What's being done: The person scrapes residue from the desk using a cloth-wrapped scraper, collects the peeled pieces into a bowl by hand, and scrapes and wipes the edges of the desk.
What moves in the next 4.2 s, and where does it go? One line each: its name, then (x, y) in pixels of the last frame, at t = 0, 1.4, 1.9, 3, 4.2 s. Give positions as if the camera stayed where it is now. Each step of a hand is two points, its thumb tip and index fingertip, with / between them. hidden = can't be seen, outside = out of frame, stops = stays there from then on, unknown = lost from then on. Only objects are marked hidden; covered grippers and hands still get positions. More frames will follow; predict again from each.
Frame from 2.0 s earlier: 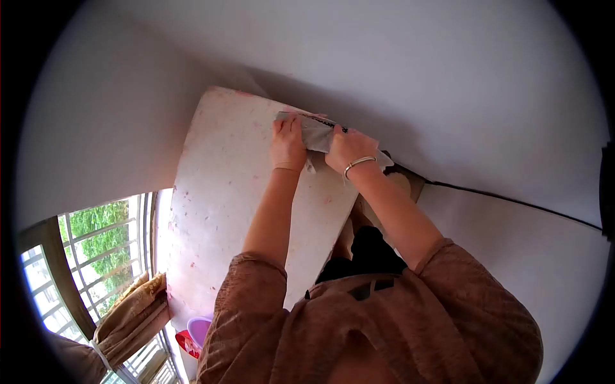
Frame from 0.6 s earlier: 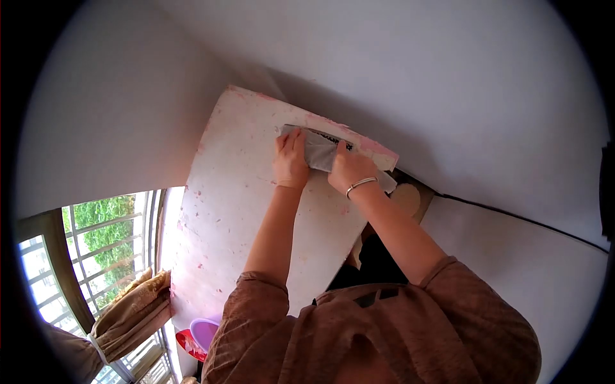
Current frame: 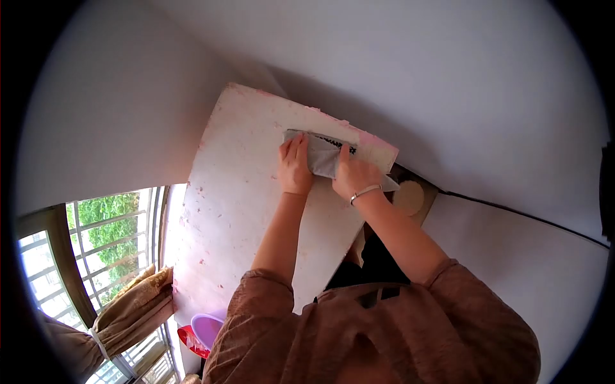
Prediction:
scraper wrapped in gray cloth: (324, 156) (301, 132) (293, 121) (334, 216) (362, 175)
left hand: (302, 154)/(306, 135) (280, 131)/(284, 116) (275, 123)/(279, 106) (311, 223)/(313, 200) (342, 168)/(348, 150)
right hand: (342, 174)/(348, 150) (319, 145)/(328, 123) (315, 138)/(323, 115) (358, 235)/(360, 201) (378, 197)/(380, 168)

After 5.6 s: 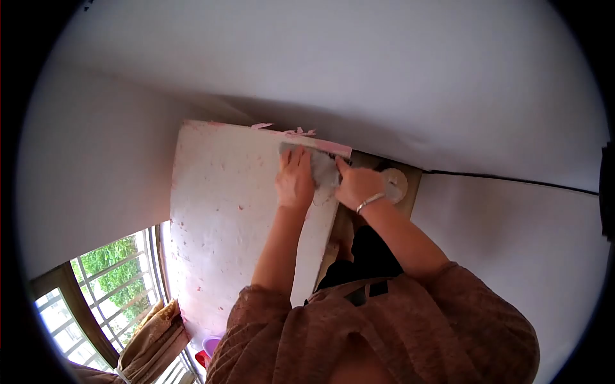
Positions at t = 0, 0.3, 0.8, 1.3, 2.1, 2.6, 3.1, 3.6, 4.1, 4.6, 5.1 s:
scraper wrapped in gray cloth: (323, 167) (321, 166) (322, 175) (317, 158) (329, 175) (300, 196) (290, 198) stops
pink peeled scraps: (263, 126) (263, 126) (263, 126) (263, 126) (263, 126) (263, 126) (263, 126) (263, 126) (259, 126) (222, 123) (243, 155)
left hand: (302, 170)/(306, 151) (302, 170)/(305, 150) (301, 178)/(306, 161) (299, 162)/(304, 143) (310, 172)/(315, 155) (279, 201)/(285, 181) (272, 218)/(272, 188) (292, 142)/(291, 128) (249, 122)/(246, 121) (220, 126)/(224, 122) (247, 151)/(248, 146)
right hand: (342, 188)/(340, 159) (341, 180)/(337, 151) (341, 190)/(337, 160) (337, 177)/(336, 149) (347, 190)/(347, 160) (312, 220)/(313, 187) (318, 143)/(318, 142) (342, 145)/(343, 147) (318, 138)/(319, 133) (288, 133)/(288, 128) (279, 124)/(281, 121)

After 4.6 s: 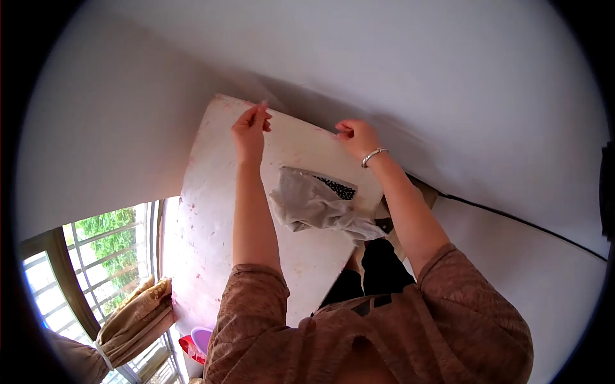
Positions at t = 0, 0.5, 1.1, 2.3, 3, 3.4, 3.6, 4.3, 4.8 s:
scraper wrapped in gray cloth: (315, 200) (315, 200) (315, 200) (315, 200) (319, 198) (349, 204) (363, 208) (366, 212) (369, 205)
pink peeled scraps: (263, 106) (279, 146) (266, 210) (187, 364) hidden hidden hidden hidden hidden
left hand: (262, 110)/(267, 106) (288, 143)/(288, 138) (253, 212)/(257, 201) (186, 362)/(185, 360) (302, 227)/(304, 204) (326, 218)/(328, 196) (346, 219)/(345, 203) (349, 217)/(358, 197) (354, 210)/(366, 192)
right hand: (336, 134)/(335, 128) (326, 121)/(329, 118) (268, 210)/(261, 207) (186, 338)/(184, 335) (330, 229)/(330, 200) (365, 228)/(365, 204) (379, 232)/(382, 206) (373, 234)/(383, 207) (373, 225)/(387, 200)

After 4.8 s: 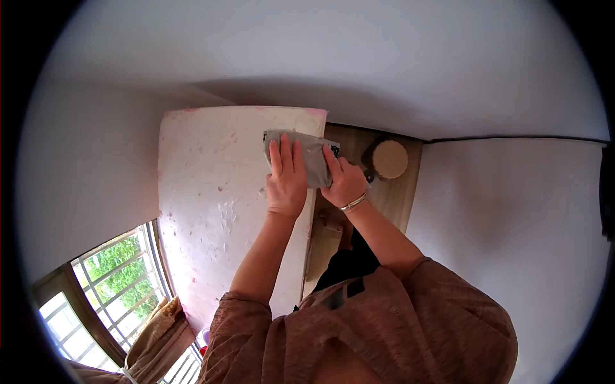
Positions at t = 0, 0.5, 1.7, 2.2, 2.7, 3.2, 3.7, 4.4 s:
scraper wrapped in gray cloth: (313, 159) (314, 164) (306, 127) (313, 136) (316, 136) (316, 127) (292, 152) (280, 161)
left hand: (291, 167)/(294, 143) (294, 171)/(299, 147) (281, 136)/(284, 113) (290, 142)/(290, 117) (292, 142)/(295, 116) (292, 137)/(296, 111) (269, 156)/(276, 129) (261, 189)/(261, 145)
right hand: (326, 180)/(325, 146) (325, 184)/(327, 152) (322, 146)/(319, 115) (328, 153)/(325, 119) (332, 155)/(330, 120) (330, 153)/(330, 117) (312, 173)/(313, 139) (330, 95)/(327, 100)

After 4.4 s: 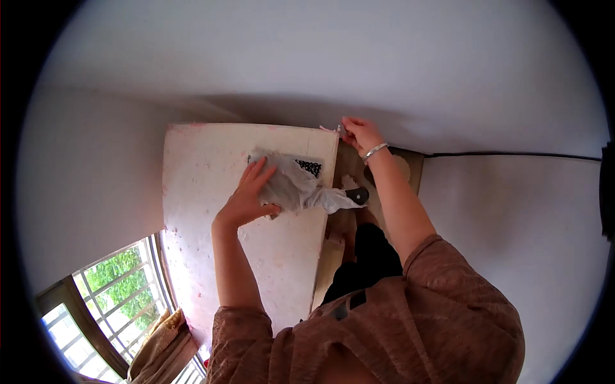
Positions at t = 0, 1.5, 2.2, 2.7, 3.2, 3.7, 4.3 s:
pink peeled scraps: (337, 129) (337, 133) (341, 131) (340, 134) (356, 140) (297, 175) (202, 356)
left hand: (274, 211)/(274, 167) (279, 201)/(277, 171) (279, 201)/(277, 171) (280, 201)/(277, 171) (280, 202)/(276, 173) (278, 200)/(265, 179) (208, 357)/(199, 357)
right hand: (341, 117)/(338, 121) (339, 133)/(333, 131) (340, 133)/(338, 131) (342, 132)/(340, 131) (364, 134)/(359, 136) (300, 171)/(297, 171) (197, 351)/(199, 350)

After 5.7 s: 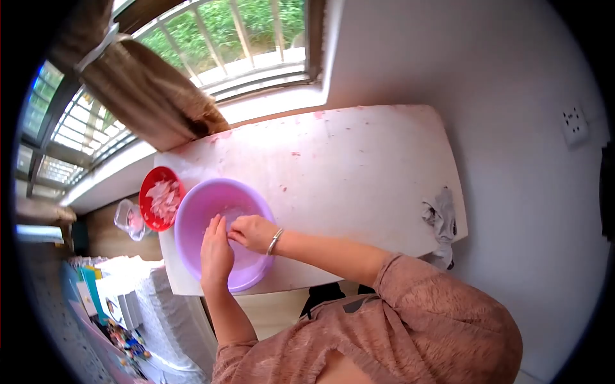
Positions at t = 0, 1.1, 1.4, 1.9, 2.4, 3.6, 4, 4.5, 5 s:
scraper wrapped in gray cloth: (442, 221) (442, 221) (439, 212) (440, 213) (439, 205) (441, 208) (440, 210) (450, 205) (451, 203)
left hand: (221, 237)/(222, 218) (435, 150)/(438, 142) (440, 168)/(443, 162) (437, 210)/(450, 198) (438, 200)/(446, 187) (441, 200)/(449, 188) (440, 201)/(450, 190) (451, 198)/(460, 187) (450, 197)/(461, 187)
right hand: (237, 237)/(240, 235) (447, 164)/(445, 159) (446, 237)/(458, 219) (450, 240)/(455, 221) (445, 222)/(459, 205) (450, 223)/(460, 210) (448, 226)/(459, 213) (457, 224)/(467, 211) (457, 224)/(467, 211)

